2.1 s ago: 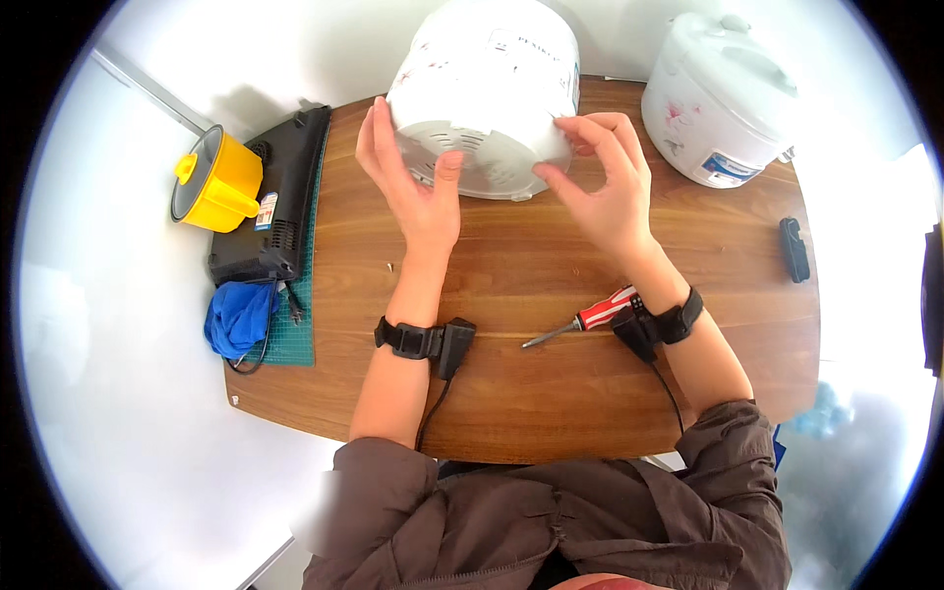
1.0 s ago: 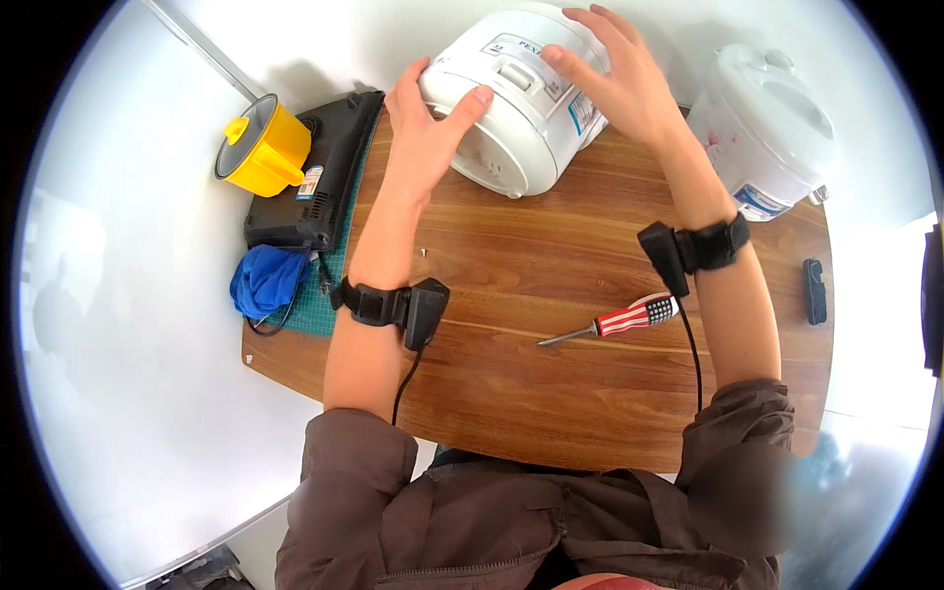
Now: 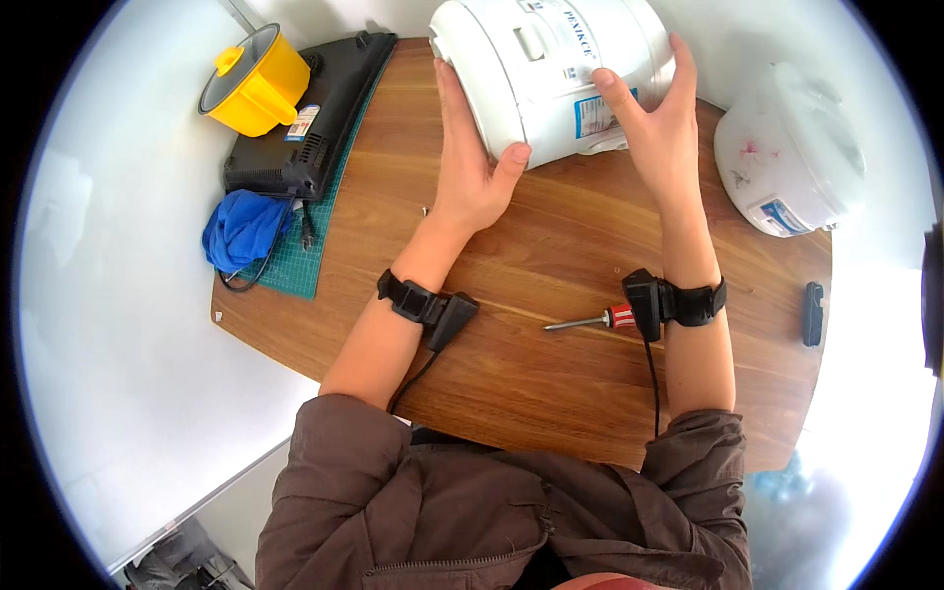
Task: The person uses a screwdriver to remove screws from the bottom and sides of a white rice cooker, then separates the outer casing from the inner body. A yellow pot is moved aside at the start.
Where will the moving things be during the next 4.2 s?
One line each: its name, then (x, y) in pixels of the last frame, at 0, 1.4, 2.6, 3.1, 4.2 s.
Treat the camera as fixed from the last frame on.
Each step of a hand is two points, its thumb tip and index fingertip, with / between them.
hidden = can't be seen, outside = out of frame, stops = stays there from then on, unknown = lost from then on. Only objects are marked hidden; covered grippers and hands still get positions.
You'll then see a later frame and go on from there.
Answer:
white rice cooker: (552, 74) (522, 79) (568, 103) (562, 140) (565, 153)
flag-pattern screwdriver: (614, 317) (614, 317) (614, 317) (614, 317) (719, 305)
white plastic hinge cover: (605, 143) (555, 134) (596, 139) (586, 176) (623, 180)
left hand: (528, 149)/(447, 64) (403, 94)/(402, 58) (483, 169)/(518, 187) (493, 181)/(503, 210) (590, 242)/(477, 145)
right hand: (595, 72)/(675, 44) (636, 78)/(647, 9) (595, 23)/outside (604, 47)/outside (723, 333)/(757, 316)

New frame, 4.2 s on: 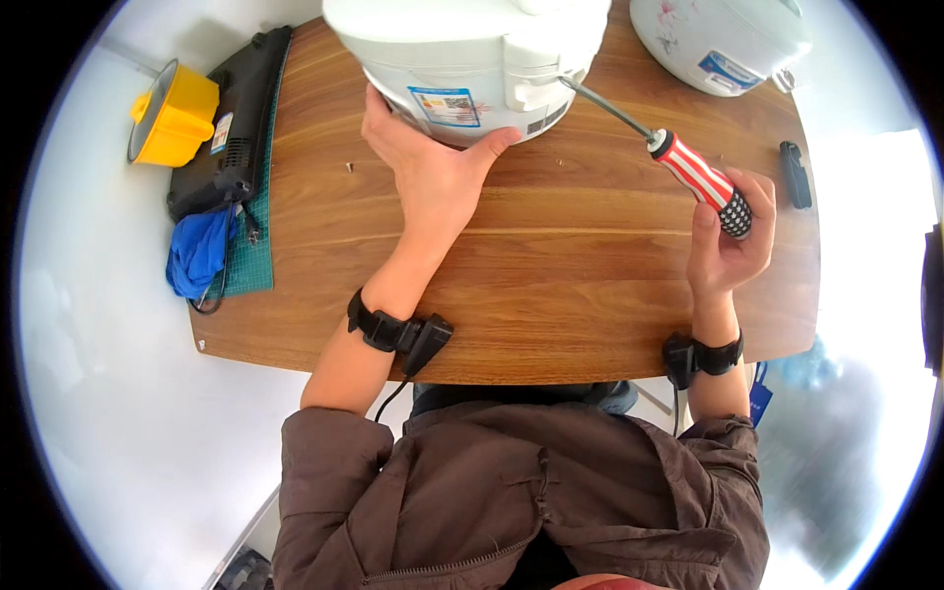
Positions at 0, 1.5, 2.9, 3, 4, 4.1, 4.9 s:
white rice cooker: (469, 59) (541, 25) (547, 43) (548, 45) (541, 40) (536, 40) (545, 47)
flag-pattern screwdriver: (679, 158) (714, 166) (722, 154) (716, 159) (736, 156) (722, 152) (730, 151)
left hand: (524, 139)/(381, 81) outside outside outside outside outside outside
right hand: (698, 196)/(731, 170) (719, 247)/(760, 195) (745, 238)/(768, 185) (731, 232)/(767, 189) (761, 251)/(794, 177) (760, 247)/(784, 179) (765, 206)/(791, 161)

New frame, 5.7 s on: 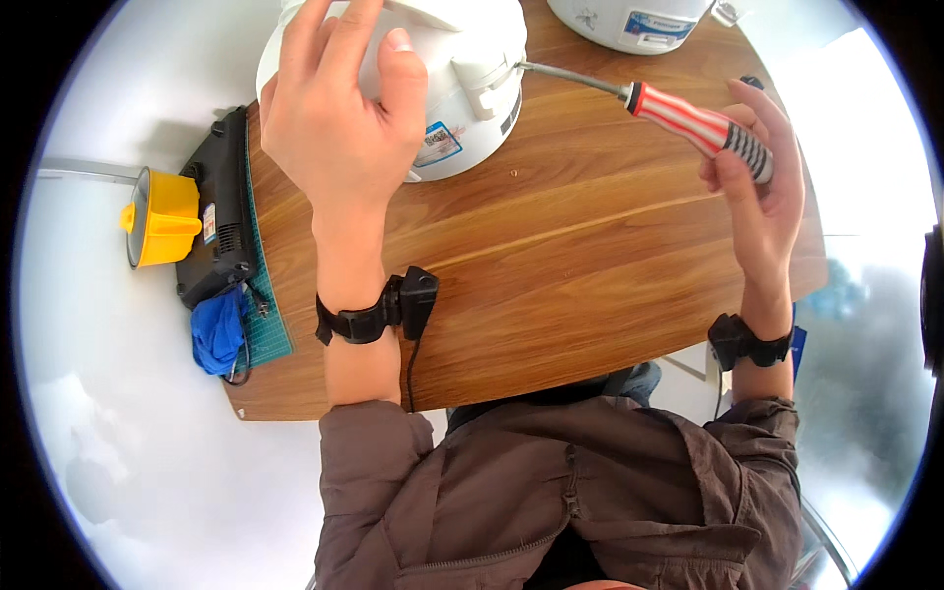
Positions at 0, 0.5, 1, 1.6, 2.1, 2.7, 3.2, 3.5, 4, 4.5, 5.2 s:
white rice cooker: (428, 74) (426, 162) stops
flag-pattern screwdriver: (661, 108) (661, 117) (666, 117) (648, 123) (627, 142) (636, 139) (644, 143) (684, 127) (646, 75) (618, 85) (617, 93)
small metal screw: hidden (326, 229) (326, 229) (326, 229) (326, 229) (326, 229) (326, 229) (326, 229) (326, 229) (326, 229) (292, 231)
small metal screw: (518, 65) hidden hidden hidden hidden hidden hidden hidden (296, 227) (325, 232) (291, 234)
left hand: (384, 40)/outside (484, 58)/(503, 1) (506, 62)/(514, 48) (529, 67)/(524, 54) (519, 54)/(511, 35) (520, 55)/(508, 40) (523, 49)/(507, 28) (518, 46)/(505, 23) (297, 220)/(291, 221) (317, 225)/(314, 220) (289, 233)/(287, 228)
right hand: (726, 142)/(729, 84) (709, 144)/(717, 99) (711, 142)/(719, 99) (712, 144)/(707, 99) (670, 169)/(685, 122) (668, 158)/(683, 109) (669, 171)/(682, 134) (696, 166)/(717, 132) (688, 105)/(671, 83) (662, 107)/(647, 88) (655, 112)/(646, 94)

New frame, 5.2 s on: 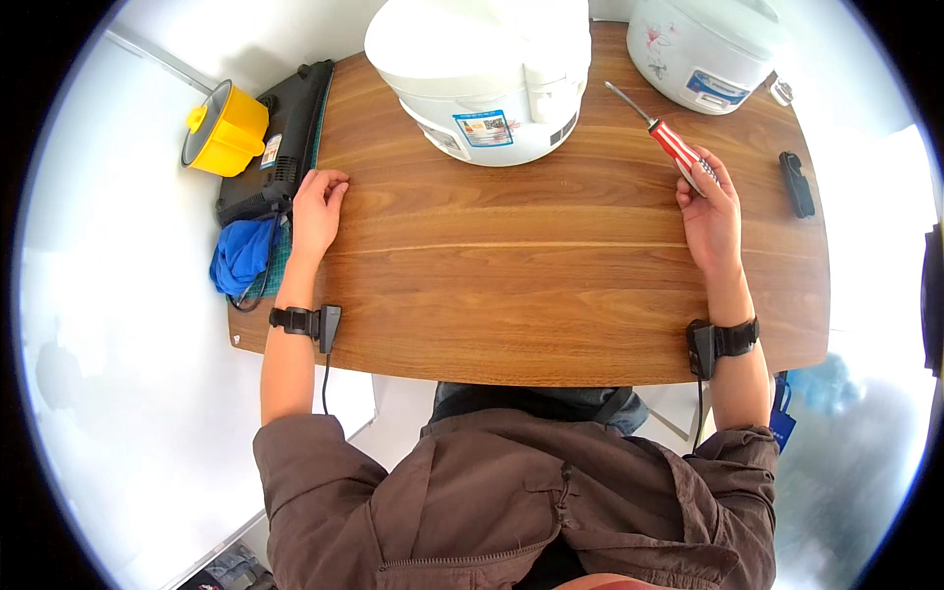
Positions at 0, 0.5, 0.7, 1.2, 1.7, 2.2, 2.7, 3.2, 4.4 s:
white rice cooker: (484, 77) (484, 77) (484, 77) (493, 54) (486, 51) (481, 51) (481, 59) (486, 67) (503, 64)
flag-pattern screwdriver: (668, 140) (652, 154) (643, 154) (658, 150) stops
white plastic hinge cover: (550, 94) (550, 94) (550, 94) (550, 94) (556, 94) (579, 93) (591, 98) (585, 97) (603, 103)
left hand: (342, 186)/(342, 180) (354, 143)/(343, 116) (432, 70)/(398, 17) (501, 52)/(462, 11) (490, 52)/(475, 31) (481, 47)/(472, 28) (495, 57)/(474, 37) (504, 55)/(478, 37) (496, 38)/(466, 25)
right hand: (697, 166)/(693, 149) (668, 183)/(674, 155) (658, 190)/(663, 157) (555, 148)/(621, 73) (525, 123)/(586, 67) (526, 126)/(593, 74) (539, 128)/(599, 80) (542, 128)/(600, 80) (558, 134)/(633, 71)

